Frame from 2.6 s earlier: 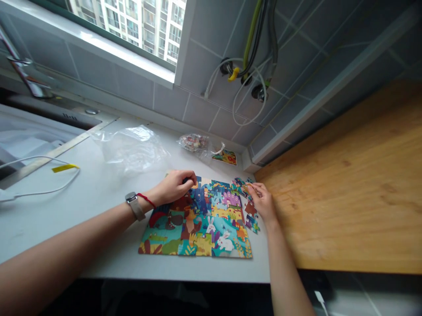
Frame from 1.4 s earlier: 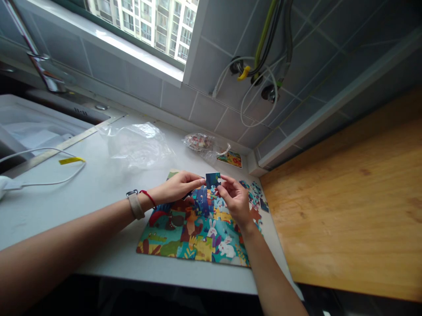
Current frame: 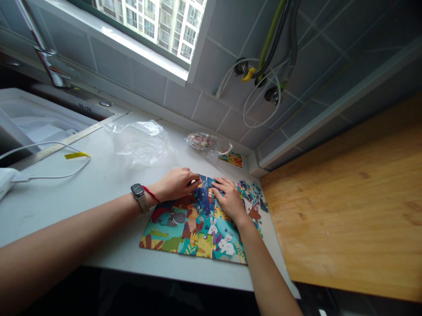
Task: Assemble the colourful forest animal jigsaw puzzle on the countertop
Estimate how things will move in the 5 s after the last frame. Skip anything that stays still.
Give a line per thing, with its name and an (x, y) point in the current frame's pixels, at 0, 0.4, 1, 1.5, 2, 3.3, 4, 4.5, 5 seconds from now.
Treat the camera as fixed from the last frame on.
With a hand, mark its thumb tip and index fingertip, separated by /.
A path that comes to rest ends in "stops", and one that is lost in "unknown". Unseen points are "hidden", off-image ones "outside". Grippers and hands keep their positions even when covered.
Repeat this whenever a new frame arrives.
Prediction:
navy blue corner puzzle piece: hidden hidden hidden hidden hidden (237, 197) (241, 186) (236, 185) (234, 185)
left hand: (200, 182)/(195, 186) (199, 183)/(196, 187) (201, 176)/(197, 182) (201, 167)/(200, 175) (206, 174)/(205, 182) (203, 165)/(204, 178) (204, 166)/(204, 179) (204, 167)/(203, 180) (189, 144)/(191, 157)
right hand: (213, 188)/(209, 183) (213, 188)/(209, 183) (225, 182)/(221, 175) (203, 206)/(196, 193) (202, 204)/(195, 194) (240, 182)/(244, 193) (243, 181)/(245, 178) (241, 183)/(241, 178) (236, 184)/(238, 183)

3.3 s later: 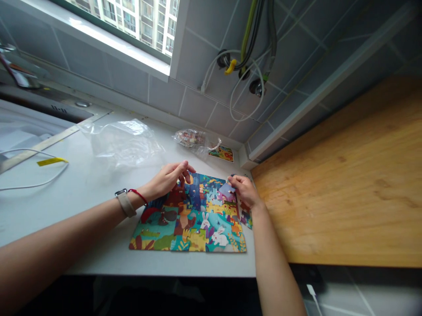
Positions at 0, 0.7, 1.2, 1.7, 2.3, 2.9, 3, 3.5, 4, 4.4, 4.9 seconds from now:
navy blue corner puzzle piece: (228, 190) (231, 179) (226, 178) (224, 179) (163, 169) (164, 170) (164, 170) (165, 170) (161, 168) (165, 171) (168, 171)
left hand: (190, 161)/(193, 175) (191, 162)/(193, 176) (191, 162)/(193, 176) (175, 141)/(179, 155) (149, 127)/(167, 146) (148, 130)/(164, 148) (151, 132)/(164, 149) (153, 133)/(164, 150) (159, 136)/(165, 154) (158, 136)/(159, 152) (161, 138)/(165, 153)
right hand: (229, 176)/(235, 186) (233, 175)/(235, 171) (231, 176)/(231, 172) (226, 178)/(229, 176) (165, 167)/(172, 165) (167, 168)/(170, 165) (166, 168)/(170, 166) (167, 169)/(170, 167) (170, 170)/(168, 169) (172, 169)/(173, 163) (212, 180)/(213, 175)

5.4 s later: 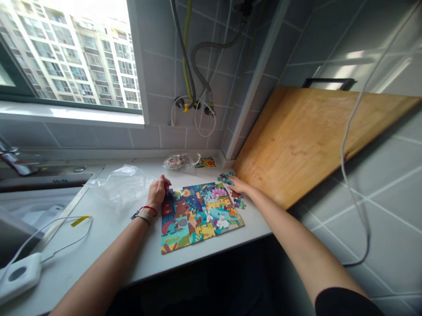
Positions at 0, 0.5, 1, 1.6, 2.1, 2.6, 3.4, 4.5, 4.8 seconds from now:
teal patterned puzzle piece: (239, 204) (239, 204) (239, 204) (239, 204) (244, 201) (240, 202) (237, 200) (235, 196) (237, 186)
left hand: (164, 175)/(170, 186) (169, 178)/(172, 186) (174, 177)/(173, 186) (183, 199)/(180, 197) (210, 217)/(213, 205) (215, 224)/(215, 211) (167, 232)/(167, 228) (168, 233)/(168, 228) (169, 233)/(169, 230)
right hand: (227, 186)/(227, 180) (233, 190)/(233, 183) (239, 208)/(243, 201) (248, 202)/(245, 198) (251, 201)/(246, 191) (249, 201)/(243, 194) (238, 205)/(235, 201) (236, 201)/(232, 199) (235, 191)/(234, 185)

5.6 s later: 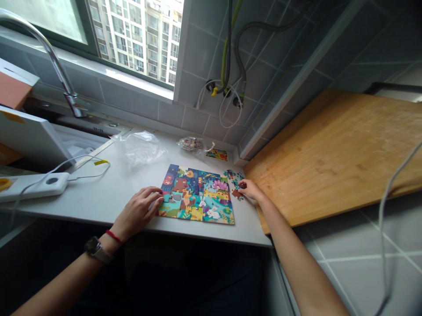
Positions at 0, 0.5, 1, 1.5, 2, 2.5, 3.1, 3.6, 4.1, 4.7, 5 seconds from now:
teal patterned puzzle piece: (241, 185) (239, 183) (214, 185) (207, 187) (207, 190) (204, 189) stops
brown bear puzzle piece: (237, 194) (237, 194) (237, 194) (237, 194) (237, 194) (237, 194) (237, 194) (239, 193) (238, 193) (214, 196) (184, 196)
right hand: (238, 191)/(237, 186) (237, 189)/(237, 183) (214, 186)/(212, 184) (209, 187)/(206, 184) (206, 193)/(203, 188) (208, 192)/(205, 188) (238, 193)/(238, 191) (239, 196)/(238, 188) (238, 197)/(237, 191) (216, 194)/(212, 186) (187, 192)/(188, 194)

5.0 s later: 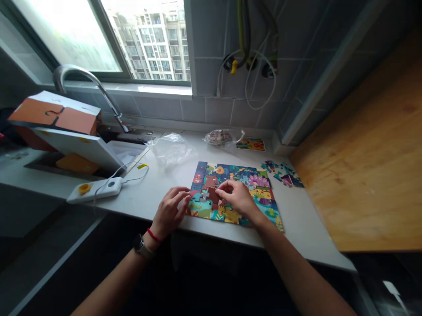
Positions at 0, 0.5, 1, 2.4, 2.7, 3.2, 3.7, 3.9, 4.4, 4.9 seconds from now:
brown bear puzzle piece: (214, 195) (206, 194) (204, 192) (207, 195) stops
purple and pink puzzle piece: (288, 181) (288, 181) (288, 181) (288, 181) (288, 181) (288, 181) (288, 181) (275, 180) stops
left hand: (188, 198)/(192, 199) (196, 205)/(199, 198) (195, 205)/(200, 197) (194, 204)/(200, 199) (194, 204)/(198, 199) (192, 202)/(194, 197) stops
right hand: (217, 191)/(218, 193) (208, 191)/(208, 191) (212, 187)/(209, 181) (211, 202)/(207, 191) (230, 176)/(228, 170) (293, 168)/(293, 166) (277, 184)/(273, 177) (272, 183)/(268, 176) (283, 175)/(280, 169) (282, 174)/(276, 169)

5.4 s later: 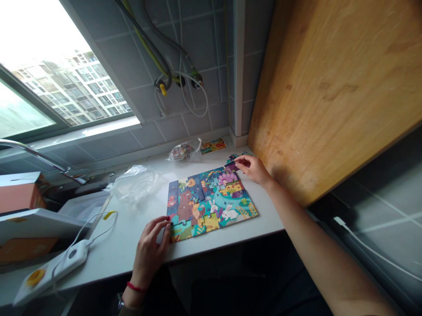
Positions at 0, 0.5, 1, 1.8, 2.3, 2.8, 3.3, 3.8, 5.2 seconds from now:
purple and pink puzzle piece: (231, 167) (213, 180) (213, 169) (217, 176) (218, 163) (231, 172) (234, 181) (235, 183) (236, 179)
right hand: (235, 165)/(233, 162) (213, 174)/(205, 176) (217, 171)/(209, 164) (214, 179)/(212, 176) (217, 166)/(213, 155) (231, 172)/(228, 168) (234, 182)/(233, 179) (234, 183)/(233, 180) (248, 172)/(245, 168)

